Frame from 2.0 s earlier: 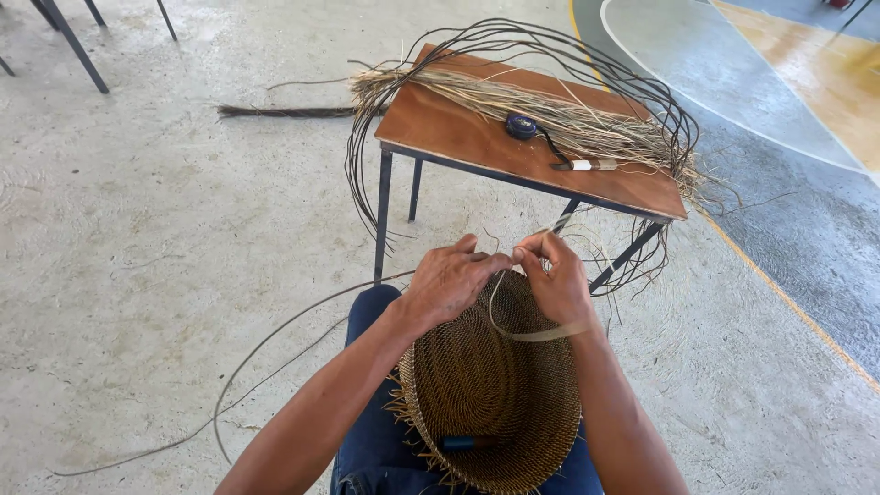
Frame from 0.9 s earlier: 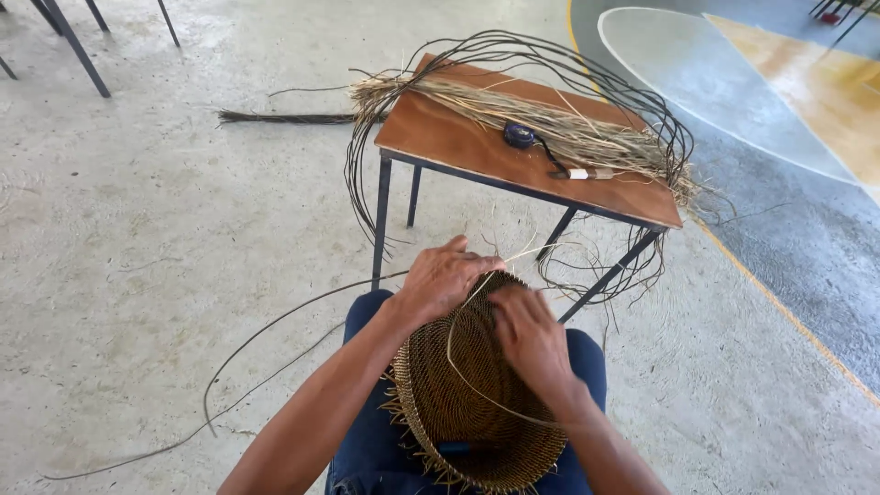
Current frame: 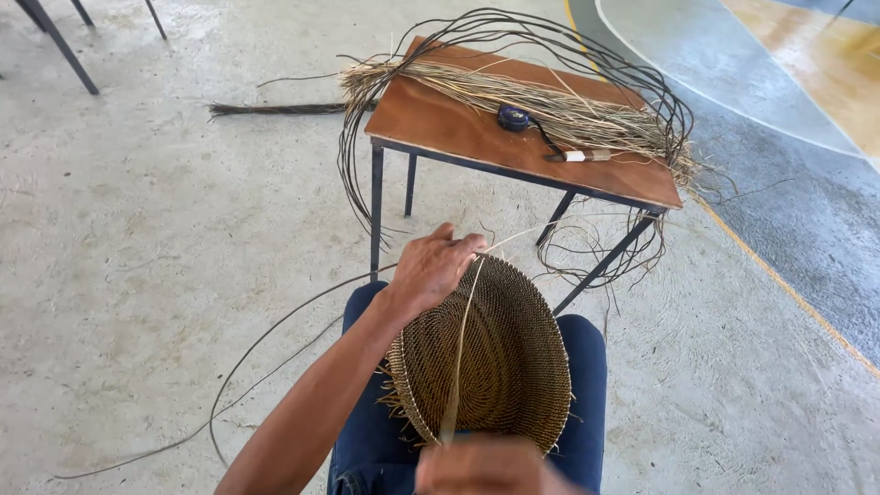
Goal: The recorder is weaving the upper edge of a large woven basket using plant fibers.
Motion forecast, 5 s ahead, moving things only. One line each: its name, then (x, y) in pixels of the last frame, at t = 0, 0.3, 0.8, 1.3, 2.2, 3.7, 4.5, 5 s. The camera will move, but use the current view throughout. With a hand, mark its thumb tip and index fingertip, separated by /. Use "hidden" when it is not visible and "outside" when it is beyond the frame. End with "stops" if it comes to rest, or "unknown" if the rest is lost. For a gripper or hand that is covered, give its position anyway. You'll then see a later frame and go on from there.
oval woven basket: (480, 360) (488, 377) (491, 385) (492, 385) (490, 384) (496, 381) (493, 376) (489, 368)
pale weaving fiber strand: (461, 346) (495, 355) (519, 402) (525, 401) (520, 407) (525, 400) (511, 391) (514, 380)
left hand: (470, 255)/(484, 246) (479, 257)/(500, 239) (491, 284)/(477, 266) (488, 281)/(468, 275) (487, 281)/(475, 263) (501, 290)/(485, 282) (491, 265)/(492, 256) (484, 257)/(488, 251)
right hand: (454, 479)/(441, 456) (518, 272)/(519, 262) (530, 287)/(538, 282) (523, 284)/(538, 281) (518, 284)/(534, 280) (534, 279)/(541, 274) (559, 309)/(569, 303) (556, 305)/(565, 298)

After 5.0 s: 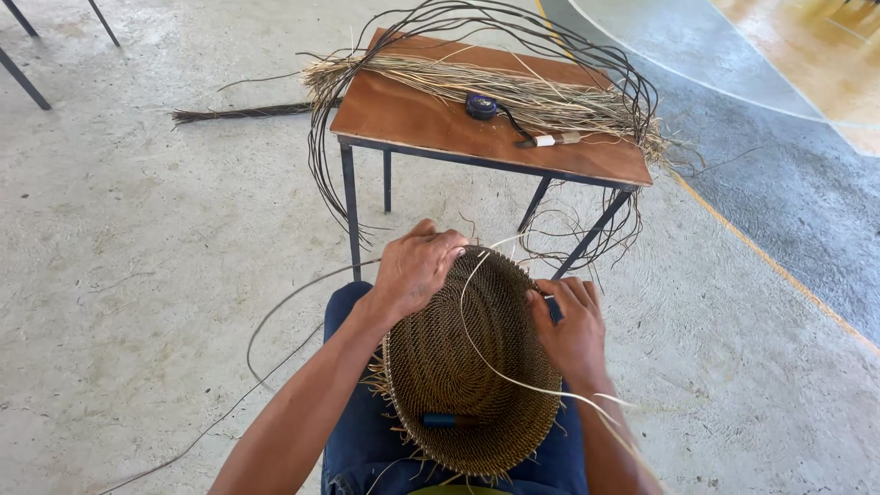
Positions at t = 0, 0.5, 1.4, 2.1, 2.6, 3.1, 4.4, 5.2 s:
pale weaving fiber strand: (496, 373) (493, 379) (500, 377) (515, 251) (517, 230) (459, 289) (504, 308) (503, 296)
left hand: (458, 253)/(462, 247) (473, 262)/(472, 254) (475, 265)/(479, 251) (477, 266)/(489, 251) (462, 256)/(481, 240) (459, 254)/(462, 247) (461, 264)/(472, 248) (462, 269)/(473, 249)
right hand: (533, 294)/(542, 286) (523, 281)/(536, 274) (510, 273)/(518, 266) (506, 253)/(510, 248) (485, 263)/(493, 256) (459, 309)/(451, 313) (495, 242)/(494, 243) (491, 250)/(489, 255)

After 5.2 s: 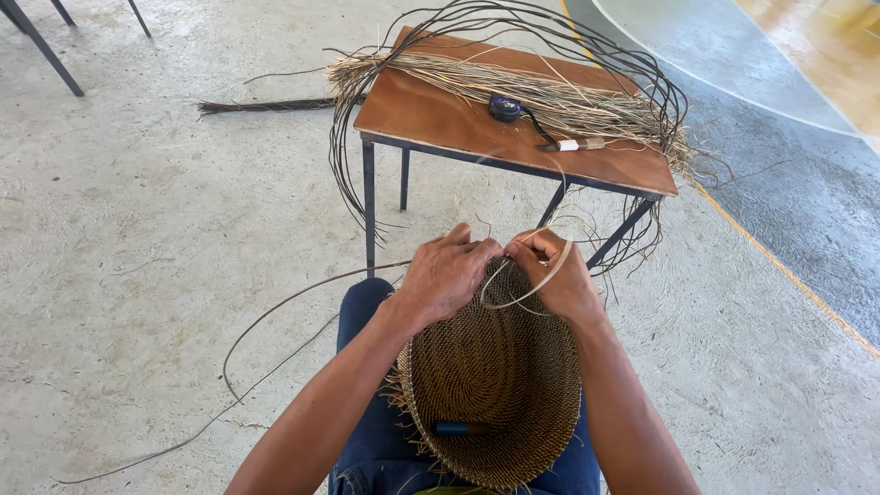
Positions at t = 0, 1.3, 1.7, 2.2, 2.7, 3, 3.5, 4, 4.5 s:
pale weaving fiber strand: (523, 297) (540, 319) (543, 332) (533, 319) (554, 241) (548, 221) (487, 308) (481, 317) (516, 269)
left hand: (482, 267)/(494, 248) (506, 265)/(527, 255) (522, 271)/(537, 261) (515, 272)/(539, 261) (503, 267)/(547, 255) (492, 257)/(528, 251) (480, 252)/(522, 250) (485, 253)/(520, 249) (491, 255)/(523, 231)
right hand: (512, 249)/(510, 254) (593, 313)/(593, 302) (559, 291)/(574, 280) (541, 289)/(556, 280) (548, 247)/(550, 244) (521, 276)/(530, 266) (444, 397)/(443, 376) (447, 378)/(442, 387) (517, 305)/(523, 280)

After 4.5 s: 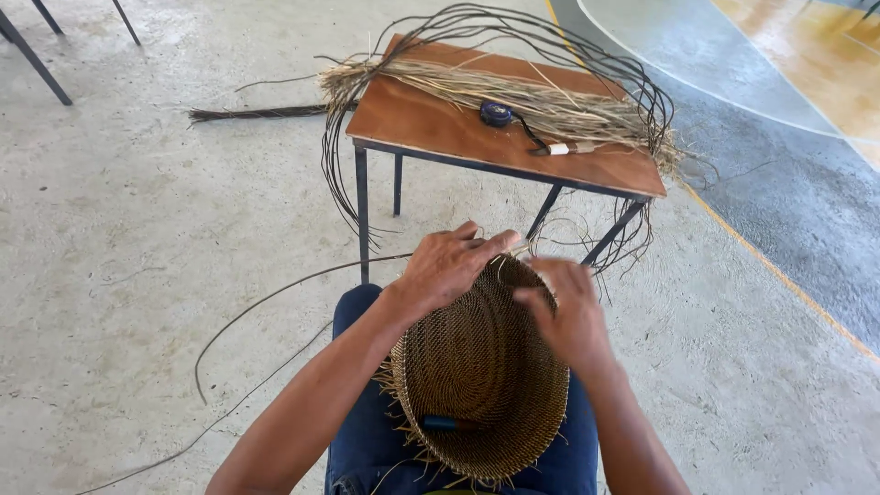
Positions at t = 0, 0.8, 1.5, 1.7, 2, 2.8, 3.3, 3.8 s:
pale weaving fiber strand: (509, 268) (531, 270) (518, 300) (520, 282) (481, 356) (492, 291) (472, 334) (468, 339)
left hand: (483, 255)/(514, 231) (490, 260)/(515, 230) (486, 258)/(502, 234) (490, 262)/(498, 247) (491, 261)/(499, 248) (489, 262)/(498, 250) stops
right hand: (510, 303)/(516, 278) (538, 264)/(530, 251) (550, 277)/(547, 265) (511, 307)/(500, 287) (490, 309)/(475, 312) (512, 349)/(504, 319) (489, 304)/(480, 309) (448, 405)/(432, 398)

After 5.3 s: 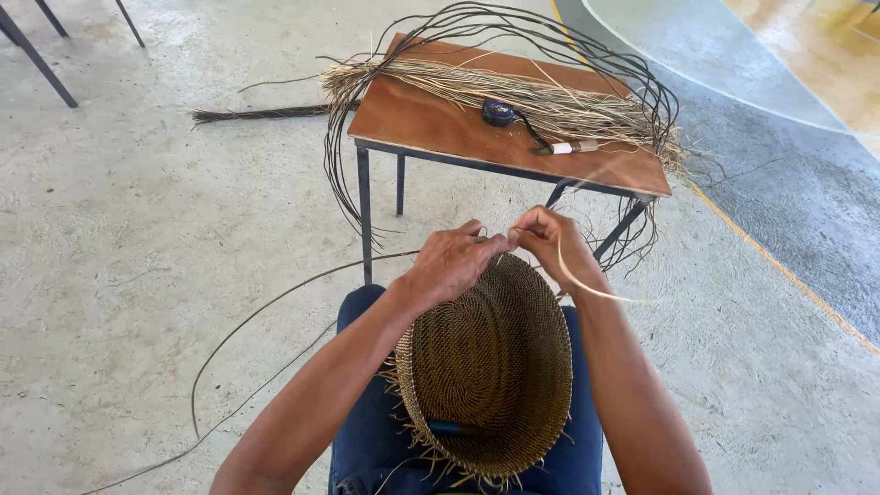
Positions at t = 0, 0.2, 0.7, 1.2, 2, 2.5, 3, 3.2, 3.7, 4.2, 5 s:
oval woven basket: (484, 366) (479, 355) (475, 352) (482, 355) (485, 364) (485, 366) (483, 363) (481, 351) (484, 327) (464, 326) (475, 319)
pale weaving fiber strand: (567, 272) (533, 200) (485, 247) (515, 332) (498, 345) (503, 374) (526, 359) (506, 316) (497, 293) (498, 299) (492, 312)
left hand: (483, 253)/(502, 241) (481, 246)/(504, 234) (472, 241)/(493, 233) (474, 248)/(495, 243) (478, 251)/(488, 235) (480, 254)/(490, 238) (478, 250)/(482, 238) (470, 248)/(475, 235) (475, 232)/(478, 226) (476, 235)/(485, 229) (476, 243)/(461, 237)
right hand: (512, 231)/(514, 230) (510, 240)/(516, 232) (482, 283)/(482, 284) (715, 457)/(702, 436) (508, 227)/(501, 230) (505, 233)/(497, 236) (500, 238)/(495, 237) (546, 233)/(550, 219) (539, 283)/(541, 266) (500, 244)/(504, 234) (493, 239)/(502, 235)

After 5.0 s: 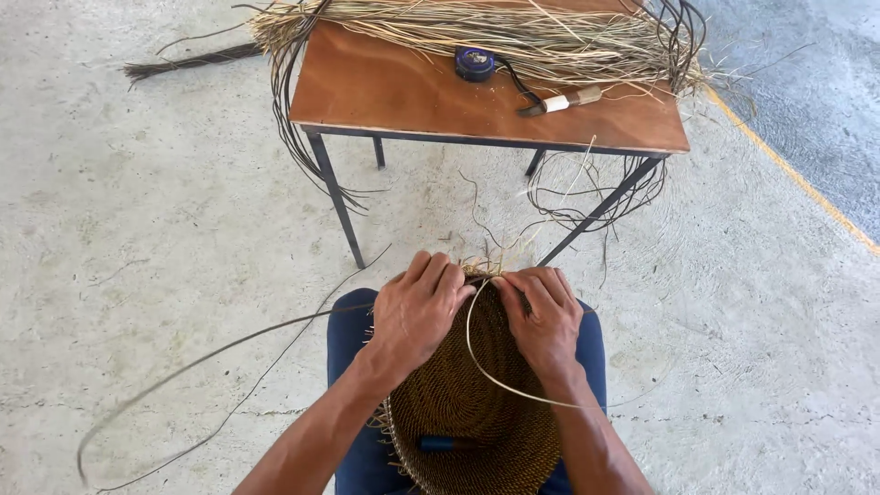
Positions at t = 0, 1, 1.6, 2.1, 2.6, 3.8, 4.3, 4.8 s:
pale weaving fiber strand: (495, 381) (494, 383) (503, 360) (450, 335) (526, 303) (523, 344) (462, 360) (517, 313)
left hand: (475, 289)/(455, 283) (477, 290)/(464, 286) (469, 280)/(476, 264) (464, 275)/(467, 263) (463, 276)/(468, 266) (471, 280)/(500, 268) stops
right hand: (496, 281)/(507, 277) (500, 285)/(512, 284) (485, 307)/(487, 290) (439, 431)/(432, 407) (527, 344)/(524, 285) (488, 327)/(483, 302) (431, 454)/(406, 452) (486, 310)/(481, 296)

